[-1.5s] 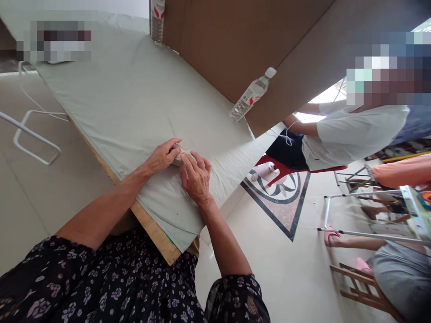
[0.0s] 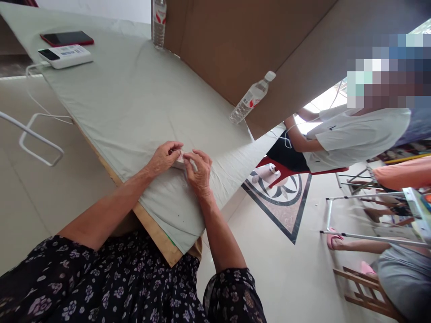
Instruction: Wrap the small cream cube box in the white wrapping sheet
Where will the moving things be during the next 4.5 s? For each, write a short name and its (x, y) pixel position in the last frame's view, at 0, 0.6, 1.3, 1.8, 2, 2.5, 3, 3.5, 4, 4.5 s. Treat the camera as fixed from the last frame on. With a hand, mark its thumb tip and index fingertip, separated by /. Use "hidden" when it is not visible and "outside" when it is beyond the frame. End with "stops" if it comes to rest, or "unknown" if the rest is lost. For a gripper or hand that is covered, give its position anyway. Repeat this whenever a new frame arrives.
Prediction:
small cream cube box: (180, 161) (182, 159) (181, 157) (184, 157) (184, 159) (183, 165) (185, 162) (189, 158) stops
white wrapping sheet: (181, 161) (181, 159) (182, 158) (187, 151) (190, 151) (190, 158) (191, 152) (196, 151) (197, 146) (193, 158)
left hand: (181, 151)/(184, 146) (172, 148)/(173, 141) (186, 162)/(183, 143) (186, 163)/(188, 137) (187, 164)/(189, 136) (185, 152)/(187, 146) (184, 157)/(180, 152) (166, 142)/(166, 140) (190, 157)/(197, 154) (174, 162)/(174, 155)
right hand: (189, 159)/(185, 157) (203, 159)/(206, 152) (185, 152)/(184, 150) (194, 133)/(191, 137) (200, 124)/(198, 128) (214, 127)/(214, 133) (199, 154)/(196, 156) (219, 152)/(220, 149) (197, 156)/(196, 147) (191, 176)/(187, 177)

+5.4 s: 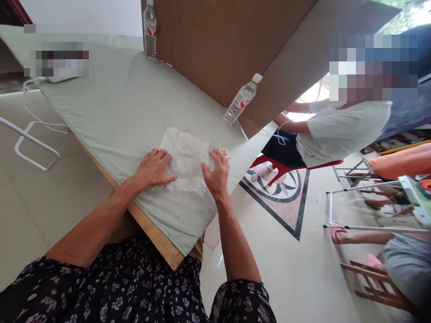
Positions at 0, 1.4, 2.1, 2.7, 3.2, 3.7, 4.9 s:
small cream cube box: (223, 155) (212, 154) (182, 159) (183, 159) (183, 159) (179, 169) hidden
white wrapping sheet: (185, 160) (182, 160) (182, 160) (182, 160) (183, 149) (183, 155) (179, 155)
left hand: (173, 176)/(171, 161) (175, 179)/(174, 153) (175, 179)/(174, 152) (167, 187)/(172, 172) (177, 153)/(175, 154) (174, 161)/(173, 161) (160, 160)/(148, 154)
right hand: (203, 164)/(207, 153) (205, 158)/(212, 147) (183, 167)/(180, 149) (186, 177)/(182, 178) (188, 156)/(189, 159) (185, 162)/(187, 165) (170, 169)/(170, 168)

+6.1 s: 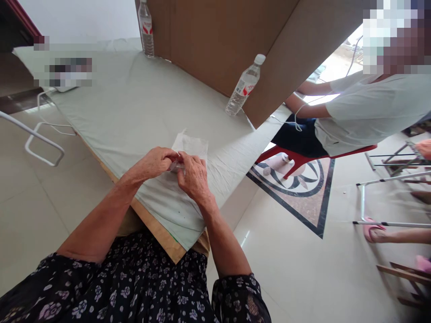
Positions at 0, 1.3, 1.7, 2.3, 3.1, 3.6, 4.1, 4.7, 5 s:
white wrapping sheet: (191, 153) (191, 152) (190, 151) (192, 156) (185, 149) (187, 152) (187, 153) (185, 151) (182, 162)
right hand: (181, 170)/(176, 153) (195, 162)/(206, 147) (193, 157)/(203, 146) (194, 158)/(201, 150) (183, 169)/(181, 148) (195, 162)/(190, 146) (194, 151)/(201, 144) (182, 147)/(183, 149) (181, 158)/(179, 160)

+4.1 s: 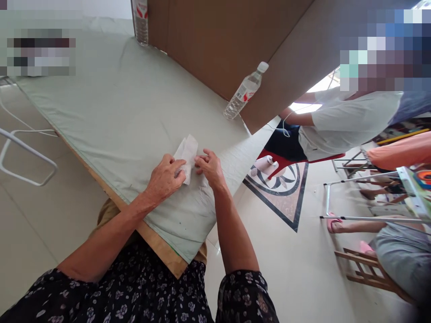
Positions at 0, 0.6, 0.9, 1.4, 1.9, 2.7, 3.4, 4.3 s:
white wrapping sheet: (187, 158) (186, 157) (183, 169) (180, 172) (181, 167) (181, 168) (181, 167) (179, 170)
left hand: (180, 171)/(185, 162) (179, 170)/(181, 160) (184, 170)/(180, 153) (173, 179)/(183, 162) (182, 177)/(181, 150) (184, 177)/(182, 150) (182, 172)/(179, 148) (178, 163)/(181, 154)
right hand: (194, 156)/(200, 148) (183, 154)/(184, 155) (182, 165)/(180, 166) (182, 176)/(182, 166) (194, 164)/(191, 162) (180, 174)/(183, 167) (189, 160)/(190, 150) (178, 182)/(177, 170)

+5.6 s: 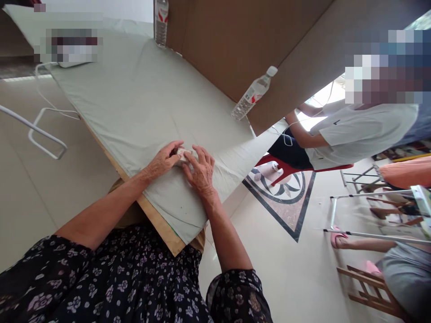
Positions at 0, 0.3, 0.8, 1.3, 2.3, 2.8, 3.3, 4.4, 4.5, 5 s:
white wrapping sheet: (184, 155) (185, 158) (184, 156) (185, 157) (187, 152) (190, 150) (193, 151) (188, 151) (189, 149) (189, 158)
left hand: (181, 156)/(184, 143) (176, 153)/(177, 139) (177, 162)/(181, 137) (179, 157)/(178, 137) (181, 162)/(184, 137) (185, 156)/(185, 144) (186, 157)/(184, 150) (182, 136)/(179, 145) (178, 138)/(177, 143) (175, 159)/(176, 158)
right hand: (181, 164)/(182, 153) (194, 162)/(204, 145) (181, 163)/(188, 145) (193, 161)/(193, 154) (197, 126)/(194, 128) (210, 113)/(207, 117) (202, 144)/(201, 147) (200, 143)/(196, 150) (200, 146)/(196, 151) (183, 179)/(188, 161)

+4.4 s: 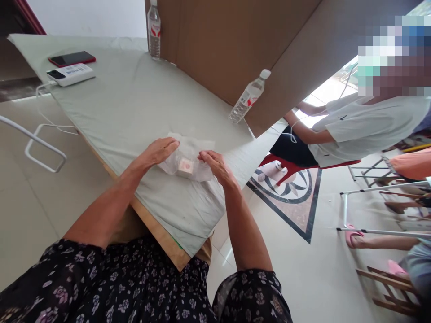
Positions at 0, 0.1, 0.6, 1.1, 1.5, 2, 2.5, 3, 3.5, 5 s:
small cream cube box: (186, 167) (186, 167) (186, 167) (205, 166) (232, 158) (230, 158) (230, 158) (194, 161) (187, 167) (188, 168)
left hand: (181, 143)/(178, 152) (177, 146)/(177, 151) (175, 167)/(176, 166) (175, 177)/(181, 167) (177, 179)/(180, 166) (181, 185)/(181, 162) (181, 186)/(180, 159) (181, 187)/(179, 154) (181, 187)/(180, 155) (185, 162)/(182, 162)
right hand: (199, 149)/(196, 156) (199, 153)/(195, 157) (183, 188)/(188, 169) (199, 171)/(205, 158) (223, 160)/(231, 149) (190, 185)/(191, 170) (226, 162)/(238, 151) (192, 168)/(195, 152) (182, 173)/(185, 159) (193, 162)/(194, 166)

